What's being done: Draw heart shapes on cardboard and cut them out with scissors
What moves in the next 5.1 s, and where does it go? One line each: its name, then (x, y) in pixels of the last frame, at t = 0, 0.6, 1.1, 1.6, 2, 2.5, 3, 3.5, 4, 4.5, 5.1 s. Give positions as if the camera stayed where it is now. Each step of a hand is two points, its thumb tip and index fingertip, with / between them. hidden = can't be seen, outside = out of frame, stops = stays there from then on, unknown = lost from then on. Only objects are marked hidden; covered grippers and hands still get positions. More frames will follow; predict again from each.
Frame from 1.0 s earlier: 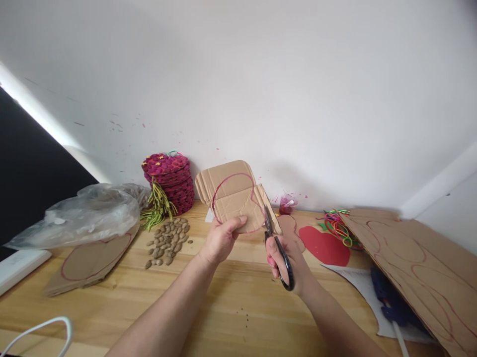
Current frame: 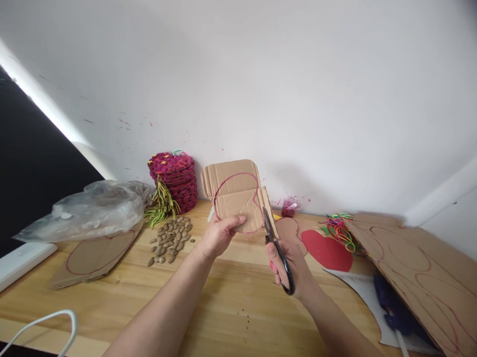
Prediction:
black-handled scissors: (275, 247) (273, 247) (272, 249) (271, 250) (270, 250) (266, 251) (269, 251) (271, 250) stops
right hand: (261, 243)/(272, 258) (257, 244)/(271, 258) (258, 245)/(271, 260) (257, 246)/(270, 263) (254, 250)/(268, 262) (263, 241)/(258, 264) unknown

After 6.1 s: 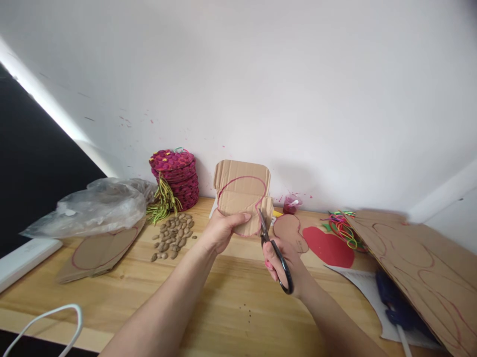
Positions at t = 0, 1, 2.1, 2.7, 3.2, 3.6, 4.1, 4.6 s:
cardboard piece with red heart outline: (243, 196) (243, 196) (243, 198) (243, 197) (240, 196) (234, 195) (259, 214) (251, 221)
black-handled scissors: (271, 248) (269, 248) (269, 249) (269, 246) (270, 245) (282, 235) (298, 225) (291, 228)
left hand: (255, 216)/(247, 196) (252, 216)/(248, 199) (254, 219)/(250, 201) (253, 218)/(249, 201) (249, 213)/(243, 197) (247, 209)/(239, 194) (262, 227)/(260, 213) (256, 215)/(249, 211)
right hand: (263, 243)/(275, 260) (256, 243)/(268, 260) (257, 241)/(267, 261) (254, 242)/(266, 259) (252, 246)/(269, 258) (263, 234)/(276, 247) (277, 226)/(282, 232) (271, 232)/(277, 238)

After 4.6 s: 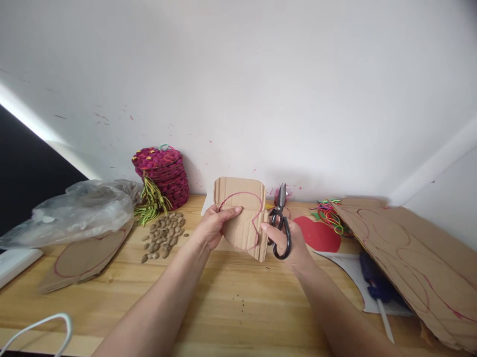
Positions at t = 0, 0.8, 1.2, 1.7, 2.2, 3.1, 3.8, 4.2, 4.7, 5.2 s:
cardboard piece with red heart outline: (241, 215) (250, 226) (249, 225) (249, 225) (257, 207) (254, 211) (239, 196) (255, 216) (259, 221) (258, 219)
black-handled scissors: (280, 219) (283, 221) (285, 222) (286, 220) (287, 220) (290, 219) (280, 253) (284, 260) (283, 268) (279, 265)
left hand: (245, 209)/(239, 206) (251, 217)/(251, 215) (252, 217)/(253, 216) (250, 215)/(245, 208) (251, 213)/(239, 199) (246, 210)/(241, 203) (227, 195)/(223, 182) (247, 211)/(246, 196) (250, 216)/(249, 198) (250, 214)/(248, 198)

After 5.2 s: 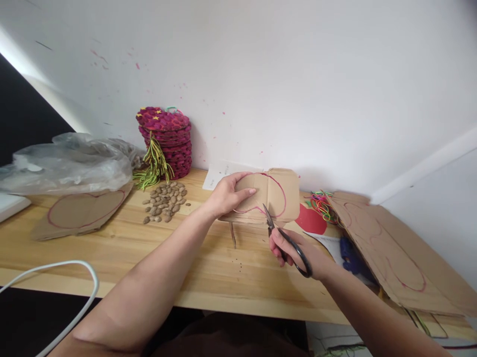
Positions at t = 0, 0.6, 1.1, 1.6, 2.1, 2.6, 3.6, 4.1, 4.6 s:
cardboard piece with red heart outline: (265, 196) (264, 201) (265, 205) (267, 210) (268, 210) (269, 210) (270, 212) (266, 213) (258, 207)
black-handled scissors: (280, 236) (281, 241) (282, 247) (283, 253) (283, 254) (283, 254) (282, 255) (279, 253) (272, 246)
left hand: (259, 190)/(256, 176) (260, 195)/(258, 180) (260, 197)/(261, 184) (261, 201)/(264, 188) (261, 202)/(264, 187) (261, 202)/(260, 181) (260, 203)/(261, 182) (259, 204)/(260, 183) (251, 200)/(249, 181)
right hand: (269, 228)/(275, 250) (272, 233)/(279, 256) (271, 241)/(287, 264) (270, 250)/(289, 270) (269, 252)/(289, 268) (269, 256)/(290, 267) (270, 259)/(287, 270) (267, 254)/(286, 266) (262, 245)/(280, 256)

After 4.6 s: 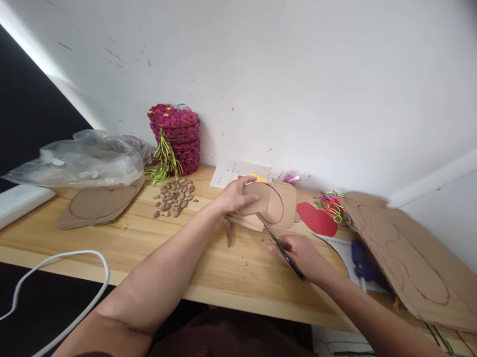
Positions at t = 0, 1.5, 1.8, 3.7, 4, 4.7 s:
cardboard piece with red heart outline: (266, 206) (274, 202) (276, 199) (251, 171) (251, 174) (259, 182)
black-handled scissors: (279, 246) (309, 196) (314, 194) (290, 193) (286, 199) (288, 200)
left hand: (258, 198)/(257, 180) (258, 172)/(255, 184) (271, 193)/(262, 188) (258, 176)/(250, 168) (256, 178)/(250, 172) (270, 186)/(258, 179)
right hand: (268, 245)/(287, 257) (298, 187)/(296, 196) (300, 186)/(299, 197) (287, 184)/(275, 201) (286, 187)/(266, 208) (282, 189)/(269, 191)

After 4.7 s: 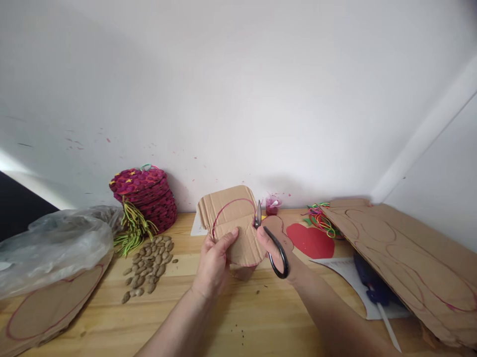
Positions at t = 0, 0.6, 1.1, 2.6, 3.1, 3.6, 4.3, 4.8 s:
black-handled scissors: (265, 236) (264, 237) (259, 242) hidden hidden (257, 243) stops
left hand: (241, 228)/(233, 219) (243, 231)/(233, 221) (233, 224)/(228, 219) (231, 225)/(225, 217) (232, 225)/(227, 218) (232, 223)/(227, 217) stops
right hand: (255, 227)/(246, 230) (254, 228)/(248, 242) (245, 239)/(247, 249) unknown

